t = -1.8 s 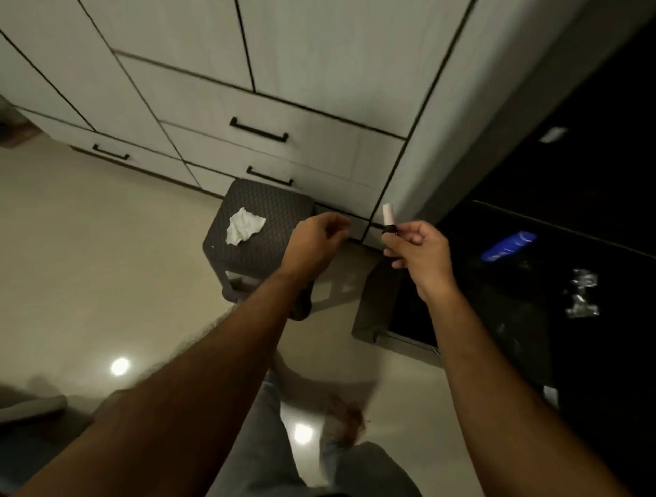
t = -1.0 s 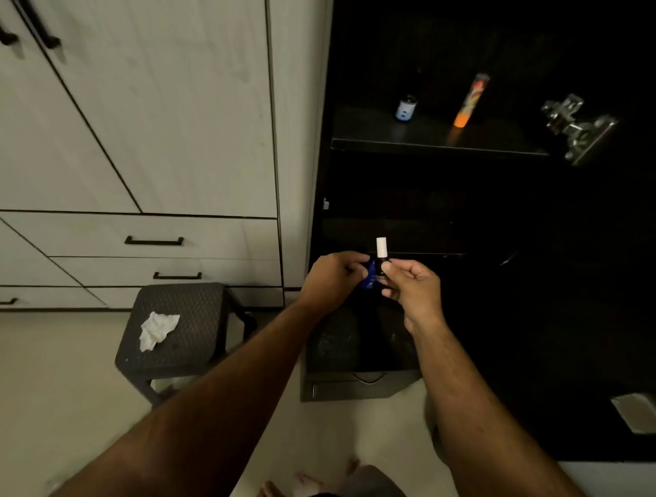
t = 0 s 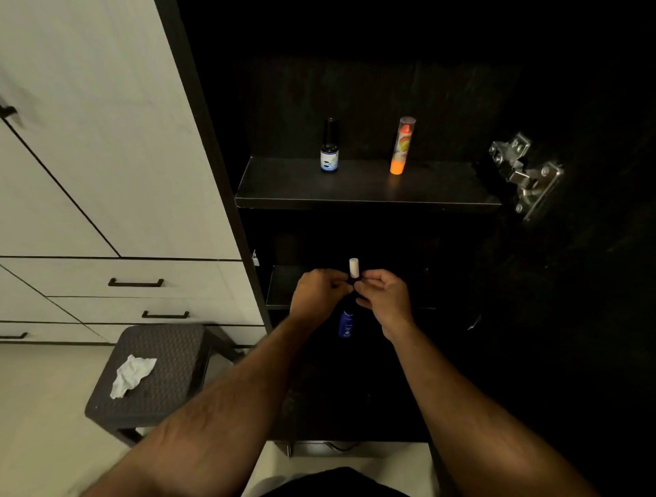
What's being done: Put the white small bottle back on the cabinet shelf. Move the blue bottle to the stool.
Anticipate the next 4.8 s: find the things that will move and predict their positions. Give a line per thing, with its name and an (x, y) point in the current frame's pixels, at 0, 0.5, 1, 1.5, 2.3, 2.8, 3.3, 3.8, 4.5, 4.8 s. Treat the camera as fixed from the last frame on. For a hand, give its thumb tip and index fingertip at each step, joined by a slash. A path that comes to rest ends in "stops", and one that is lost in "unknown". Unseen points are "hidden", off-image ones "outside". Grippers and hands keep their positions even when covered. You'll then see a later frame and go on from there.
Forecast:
blue Nivea lotion bottle: (346, 324) (346, 324) (346, 324) (346, 324) (346, 324) (346, 324) (346, 324) (346, 324) (347, 339) (328, 380)
left hand: (348, 287)/(348, 284) (349, 275)/(349, 271) (348, 278)/(349, 272) (348, 276)/(348, 270) (340, 301)/(339, 288) (323, 350)/(322, 333) (299, 385)/(300, 365) (325, 348)/(321, 330) (338, 345)/(336, 335) (320, 384)/(322, 377)
right hand: (357, 284)/(359, 276) (360, 276)/(357, 269) (363, 278)/(357, 270) (365, 280)/(360, 271) (373, 298)/(372, 291) (364, 348)/(364, 342) (349, 399)/(351, 392) (361, 355)/(365, 346) (350, 344)/(352, 336) (335, 381)/(334, 376)

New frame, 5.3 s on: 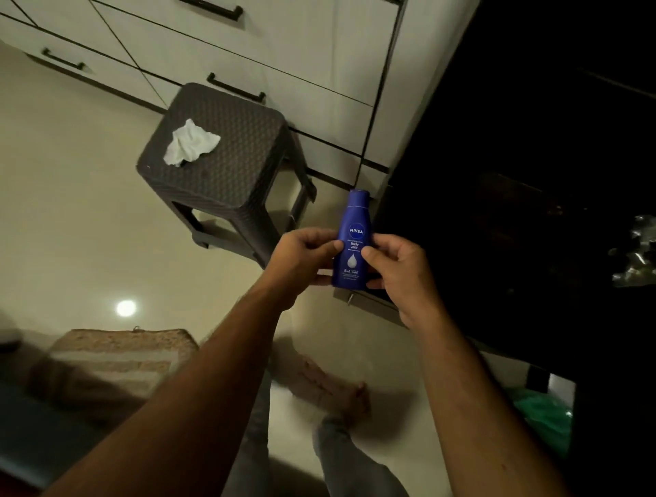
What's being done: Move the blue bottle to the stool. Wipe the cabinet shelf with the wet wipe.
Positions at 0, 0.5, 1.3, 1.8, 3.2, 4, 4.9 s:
blue Nivea lotion bottle: (354, 241) (241, 185) (228, 136) (233, 137) stops
white wet wipe: (190, 143) (190, 143) (190, 143) (190, 143) (211, 154) (489, 291) (509, 255)
left hand: (336, 244)/(342, 237) (227, 185)/(232, 182) (216, 139)/(220, 128) (217, 138)/(223, 128) (174, 149)/(174, 142) (371, 248)/(368, 218) (399, 210)/(392, 160)
right hand: (362, 249)/(364, 234) (250, 192)/(252, 183) (234, 143)/(242, 138) (238, 144)/(247, 138) (209, 156)/(212, 155) (494, 302)/(497, 305) (503, 268)/(511, 245)

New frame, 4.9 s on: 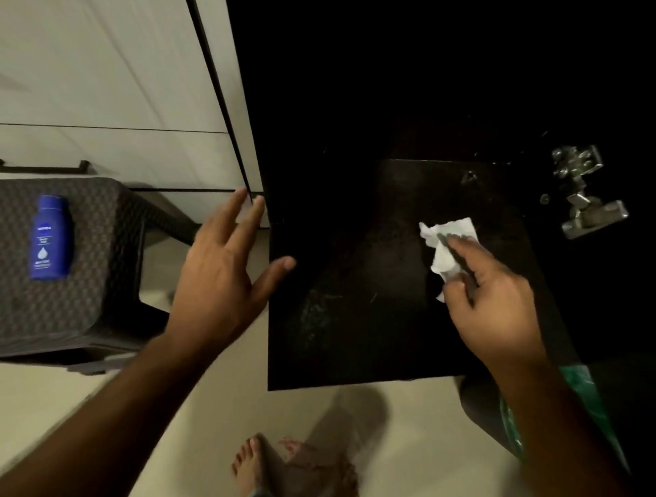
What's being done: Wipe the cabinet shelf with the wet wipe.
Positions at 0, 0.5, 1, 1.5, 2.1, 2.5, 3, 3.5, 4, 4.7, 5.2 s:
white wet wipe: (450, 251) (438, 253) (435, 252) (468, 245) (474, 222) (452, 205) (470, 216) (489, 168) (480, 182) (491, 230) (503, 273)
left hand: (293, 258)/(258, 193) (350, 283)/(327, 206) (367, 290)/(378, 202) (362, 284)/(377, 202) (362, 288)/(370, 198) (365, 286)/(371, 198) (365, 281)/(369, 198) (364, 272)/(371, 197) (362, 281)/(368, 199) (359, 283)/(367, 196) (357, 274)/(365, 191)
right hand: (453, 271)/(447, 239) (427, 267)/(438, 214) (418, 257)/(434, 216) (447, 248)/(472, 210) (457, 223)/(482, 194) (428, 211)/(454, 180) (478, 196)/(494, 188) (450, 167)/(475, 169) (442, 192)/(468, 171) (458, 243)/(481, 226) (468, 300)/(505, 250)

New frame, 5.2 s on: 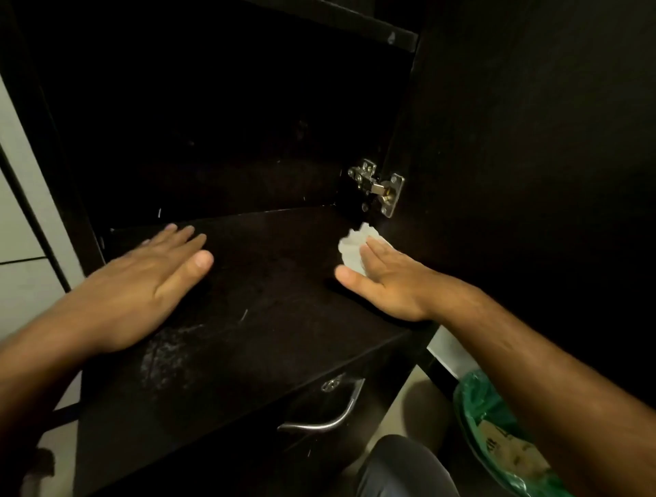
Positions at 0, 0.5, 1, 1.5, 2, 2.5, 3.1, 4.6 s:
white wet wipe: (360, 251) (377, 262) (359, 260) (345, 261) (343, 261) (349, 265) (288, 257) (254, 330)
left hand: (199, 260)/(207, 226) (198, 259)/(207, 232) (206, 256)/(207, 229) (209, 259)/(210, 230) (221, 259)/(207, 237) (218, 255)/(206, 236) (202, 253)/(204, 226) (64, 342)/(51, 290)
right hand: (339, 273)/(359, 249) (363, 289)/(371, 256) (345, 285)/(348, 251) (331, 285)/(333, 255) (330, 285)/(327, 253) (341, 284)/(338, 268) (272, 280)/(270, 242) (230, 394)/(232, 331)

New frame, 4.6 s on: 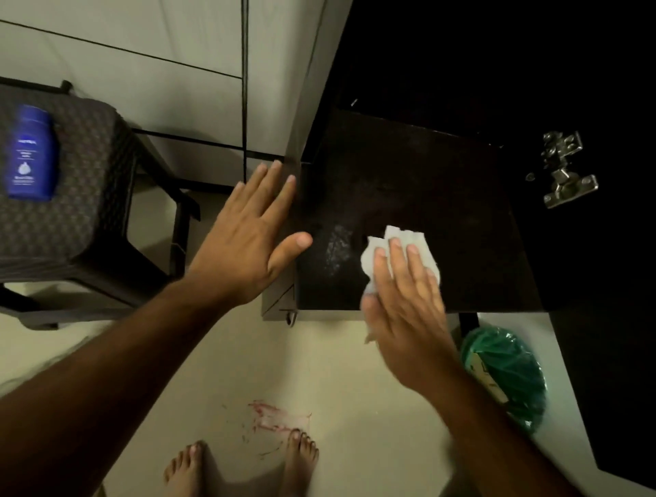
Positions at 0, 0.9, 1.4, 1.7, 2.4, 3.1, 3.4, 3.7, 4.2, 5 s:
white wet wipe: (398, 263) (332, 217) (344, 195) (333, 250) (309, 185) (387, 231) (371, 156) (371, 141) (479, 157) (454, 153)
left hand: (312, 233)/(291, 172) (267, 278)/(245, 216) (243, 256)/(221, 193) (243, 251)/(221, 189) (243, 240)/(224, 180) (255, 225)/(236, 166) (302, 233)/(277, 176) (324, 228)/(297, 173) (307, 202)/(276, 155) (325, 204)/(288, 164)
right hand: (372, 296)/(380, 250) (296, 244)/(310, 199) (305, 212)/(325, 173) (305, 295)/(307, 245) (274, 214)/(285, 170) (359, 251)/(370, 215) (338, 169)/(351, 136) (349, 158)/(348, 125) (437, 155)/(461, 141) (431, 157)/(428, 135)

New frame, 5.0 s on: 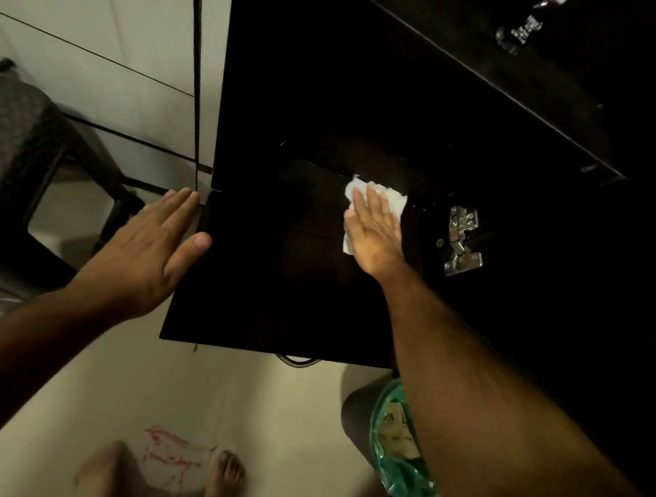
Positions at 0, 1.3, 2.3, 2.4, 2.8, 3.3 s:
white wet wipe: (373, 208) (269, 168) (243, 188) (237, 184) (225, 164) (250, 81)
left hand: (204, 237)/(194, 189) (134, 218)/(127, 172) (118, 214)/(114, 166) (115, 209)/(116, 164) (109, 162)/(116, 123) (136, 151)/(137, 109)
right hand: (350, 208)/(354, 186) (248, 165)/(296, 153) (244, 189)/(230, 174) (240, 172)/(232, 157) (280, 96)/(263, 120) (261, 33)/(249, 36)

